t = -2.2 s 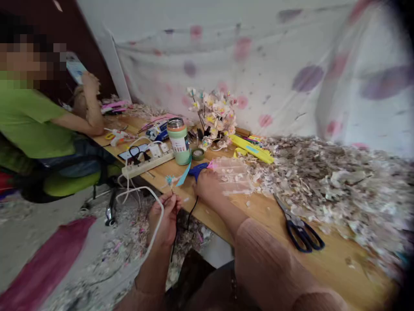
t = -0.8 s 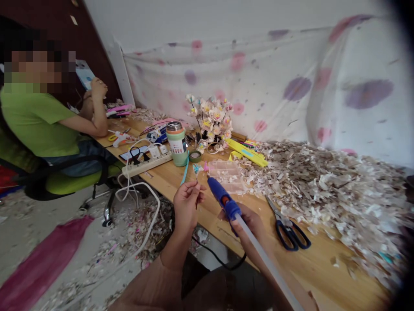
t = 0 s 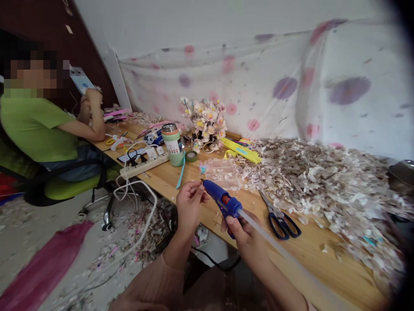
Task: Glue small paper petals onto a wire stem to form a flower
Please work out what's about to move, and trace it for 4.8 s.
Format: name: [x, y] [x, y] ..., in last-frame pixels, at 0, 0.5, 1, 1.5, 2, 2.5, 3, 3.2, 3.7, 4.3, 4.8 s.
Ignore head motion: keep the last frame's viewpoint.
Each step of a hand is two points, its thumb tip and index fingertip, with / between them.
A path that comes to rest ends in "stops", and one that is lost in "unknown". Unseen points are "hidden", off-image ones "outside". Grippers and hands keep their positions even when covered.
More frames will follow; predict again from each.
blue hot glue gun: [224, 201] [225, 201] [226, 199] [237, 204] [237, 204] [234, 204] [233, 205] [230, 205] [232, 200] [242, 198] [252, 198]
right hand: [226, 215]/[225, 230] [227, 213]/[226, 230] [229, 211]/[227, 228] [235, 221]/[226, 216] [233, 215]/[226, 234] [229, 215]/[225, 233] [227, 215]/[225, 230] [226, 216]/[221, 222] [226, 213]/[221, 216] [231, 214]/[233, 216] [236, 211]/[238, 214]

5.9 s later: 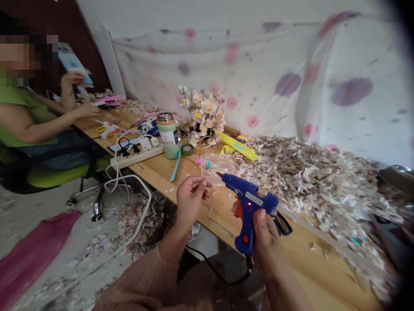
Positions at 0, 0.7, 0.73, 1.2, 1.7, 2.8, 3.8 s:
blue hot glue gun: [249, 199] [240, 208] [240, 208] [241, 209] [237, 211] [181, 173] [187, 164]
wire stem with teal flower center: [206, 174] [211, 175] [211, 175] [212, 176] [209, 176] [152, 169] [185, 172]
left hand: [207, 181]/[204, 181] [210, 183]/[208, 183] [210, 183]/[208, 183] [212, 184]/[209, 184] [210, 184]/[208, 185] [158, 177]/[152, 176] [188, 179]/[184, 177]
right hand: [256, 209]/[236, 209] [242, 217]/[229, 222] [242, 217]/[229, 222] [240, 218]/[231, 224] [239, 218]/[231, 226] [186, 187]/[194, 178] [219, 173]/[213, 172]

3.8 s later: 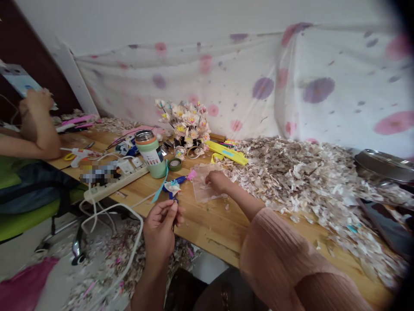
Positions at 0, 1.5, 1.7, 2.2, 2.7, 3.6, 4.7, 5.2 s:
wire stem with teal flower center: [173, 197] [205, 194] [203, 193] [196, 193] [202, 194] [213, 195] stops
small white paper petal: hidden hidden [208, 203] [204, 202] [210, 204] [217, 192] stops
left hand: [178, 204]/[173, 202] [210, 198]/[205, 197] [208, 197]/[204, 197] [201, 197]/[197, 197] [207, 199]/[202, 199] [218, 203]/[212, 202] stops
right hand: [211, 184]/[206, 184] [215, 205]/[206, 204] [215, 204]/[205, 197] [215, 195]/[214, 200] [209, 207]/[212, 209] [216, 195]/[218, 199] [219, 192]/[222, 197] [217, 195]/[221, 194]

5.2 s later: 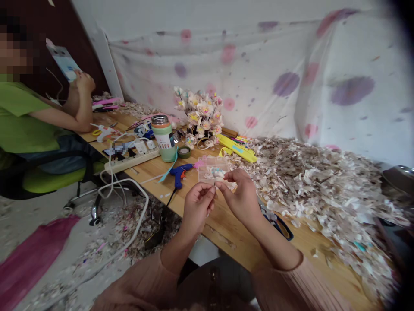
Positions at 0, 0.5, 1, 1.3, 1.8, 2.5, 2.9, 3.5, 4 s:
wire stem with teal flower center: [215, 182] [216, 184] [197, 183] [200, 184] [210, 186] stops
small white paper petal: [219, 179] [221, 180] [195, 174] [200, 176] [213, 182] [213, 179] stops
left hand: [216, 188]/[213, 190] [217, 189]/[214, 192] [200, 188]/[198, 189] [203, 190]/[201, 192] [211, 191]/[209, 193] [211, 189]/[209, 193] [214, 192]/[212, 192] [213, 187]/[210, 190] [213, 187]/[211, 191]
right hand: [219, 182]/[223, 182] [220, 183]/[224, 177] [234, 173]/[231, 176] [216, 186]/[214, 186] [216, 187]/[215, 190] [216, 182]/[217, 186] stops

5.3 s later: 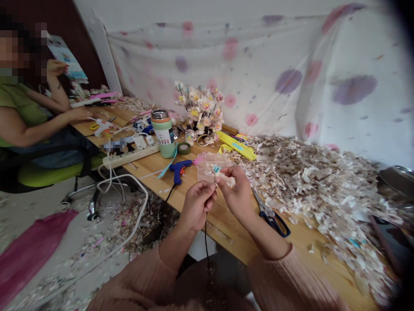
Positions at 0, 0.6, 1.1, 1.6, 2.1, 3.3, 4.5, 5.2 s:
wire stem with teal flower center: [215, 181] [216, 182] [213, 185] [220, 185] [231, 180] [240, 186] [235, 184] [226, 181]
small white paper petal: [219, 176] [220, 176] [214, 179] [226, 178] [237, 172] [243, 179] [240, 176] [232, 177]
left hand: [217, 185]/[213, 190] [218, 185]/[214, 189] [215, 188]/[211, 190] [222, 189]/[218, 190] [233, 183]/[228, 189] [241, 192]/[235, 196] [235, 192]/[234, 181] unknown
right hand: [218, 177]/[222, 173] [221, 179]/[225, 167] [215, 186]/[217, 184] [222, 179]/[224, 187] [237, 183]/[234, 180] [245, 189]/[244, 186] [236, 180]/[238, 188] [224, 187]/[227, 185]

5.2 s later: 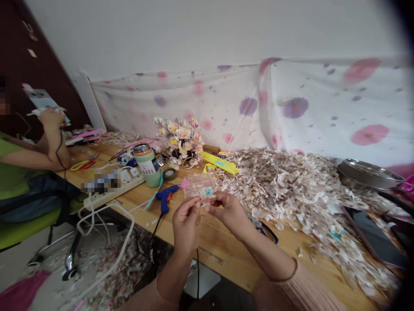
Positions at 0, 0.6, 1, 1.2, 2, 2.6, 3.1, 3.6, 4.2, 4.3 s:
wire stem with teal flower center: [202, 202] [204, 207] [203, 202] [206, 202] [197, 216] [226, 257] [234, 261] [234, 258] [231, 263] [231, 263]
small white paper petal: [208, 197] [205, 200] [207, 194] [210, 196] [191, 205] hidden hidden hidden hidden hidden
right hand: [201, 209]/[205, 206] [209, 202]/[207, 203] [218, 191]/[218, 195] [211, 201]/[214, 202] [201, 226]/[202, 234] [227, 280]/[228, 289] [231, 282]/[233, 290] [231, 270]/[231, 278] [229, 266]/[228, 273] [229, 267]/[228, 274]

